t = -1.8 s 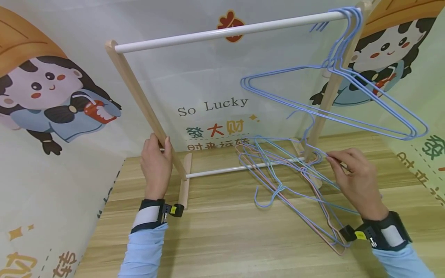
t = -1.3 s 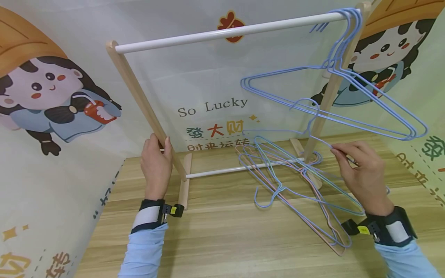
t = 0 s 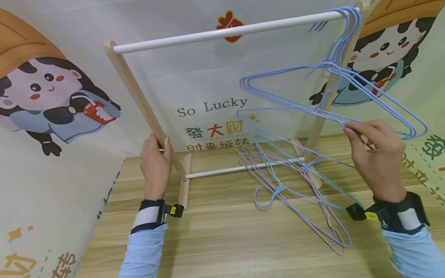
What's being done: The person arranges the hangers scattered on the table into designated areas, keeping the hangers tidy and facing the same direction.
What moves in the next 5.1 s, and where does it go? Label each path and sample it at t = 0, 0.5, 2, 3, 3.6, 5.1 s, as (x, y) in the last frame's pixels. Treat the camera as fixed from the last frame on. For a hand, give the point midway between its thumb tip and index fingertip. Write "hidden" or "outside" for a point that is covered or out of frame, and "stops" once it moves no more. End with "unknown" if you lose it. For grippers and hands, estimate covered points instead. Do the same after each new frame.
blue wire hanger: (320, 128) (324, 117) (333, 80) (333, 99) (330, 99) (330, 99)
right hand: (333, 128) (338, 118) (354, 70) (346, 88) (341, 98) (290, 180)

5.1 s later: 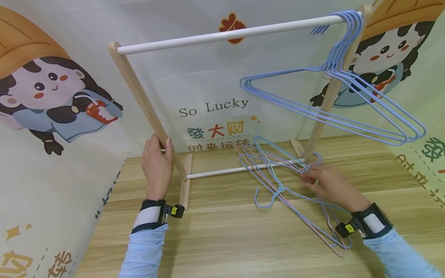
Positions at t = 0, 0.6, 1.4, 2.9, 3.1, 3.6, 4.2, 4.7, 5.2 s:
blue wire hanger: (300, 183) (300, 183) (301, 180) (305, 172) (307, 170) (308, 166) (311, 162) (314, 153) (316, 144)
right hand: (291, 181) (287, 192) (288, 190) (298, 170) (300, 167) (305, 161) (309, 155) (315, 148) (318, 141)

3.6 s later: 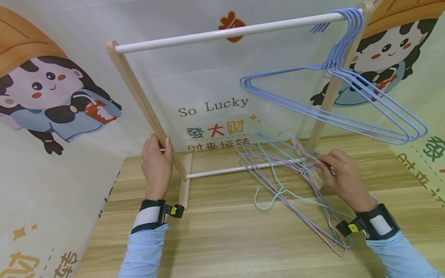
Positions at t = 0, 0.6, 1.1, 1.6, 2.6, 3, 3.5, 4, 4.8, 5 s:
blue wire hanger: (308, 167) (311, 162) (313, 153) (315, 144) (324, 125) (327, 118) (330, 108) (332, 97) (331, 90) (328, 98)
right hand: (305, 160) (309, 155) (315, 148) (319, 141) (334, 122) (335, 116) (341, 107) (343, 94) (341, 79) (337, 85)

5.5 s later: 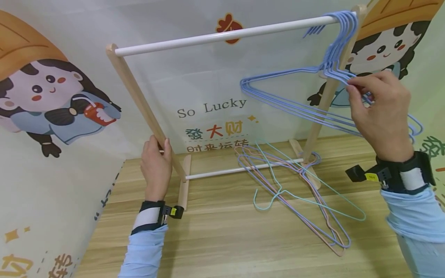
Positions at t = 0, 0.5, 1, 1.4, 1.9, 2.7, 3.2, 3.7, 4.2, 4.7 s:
mint green wire hanger: (300, 187) (300, 187) (300, 187) (300, 187) (300, 187) (299, 186) (300, 185) (301, 184) (305, 176) (308, 170)
right hand: (336, 87) (339, 95) (320, 117) (298, 144) (285, 168) (282, 193) (283, 192) (284, 191) (288, 182) (298, 171)

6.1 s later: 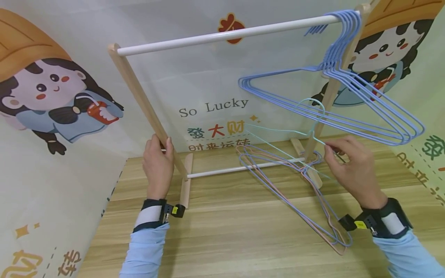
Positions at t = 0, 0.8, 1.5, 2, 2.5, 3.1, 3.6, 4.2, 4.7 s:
mint green wire hanger: (316, 150) (321, 132) (325, 117) (331, 100) (335, 85) (327, 100) (327, 103) stops
right hand: (313, 145) (322, 127) (329, 115) (336, 98) (340, 78) (330, 84) (330, 89) (312, 117) (288, 155)

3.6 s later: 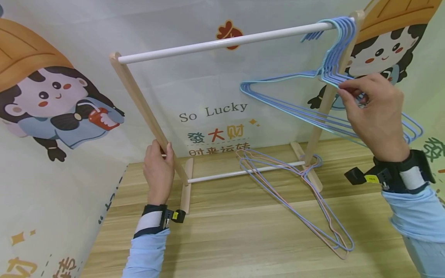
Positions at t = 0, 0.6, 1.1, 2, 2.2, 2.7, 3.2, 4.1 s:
right hand: (327, 92) (310, 120) (287, 158) (299, 178) (299, 180) (298, 181) (299, 181) (301, 177)

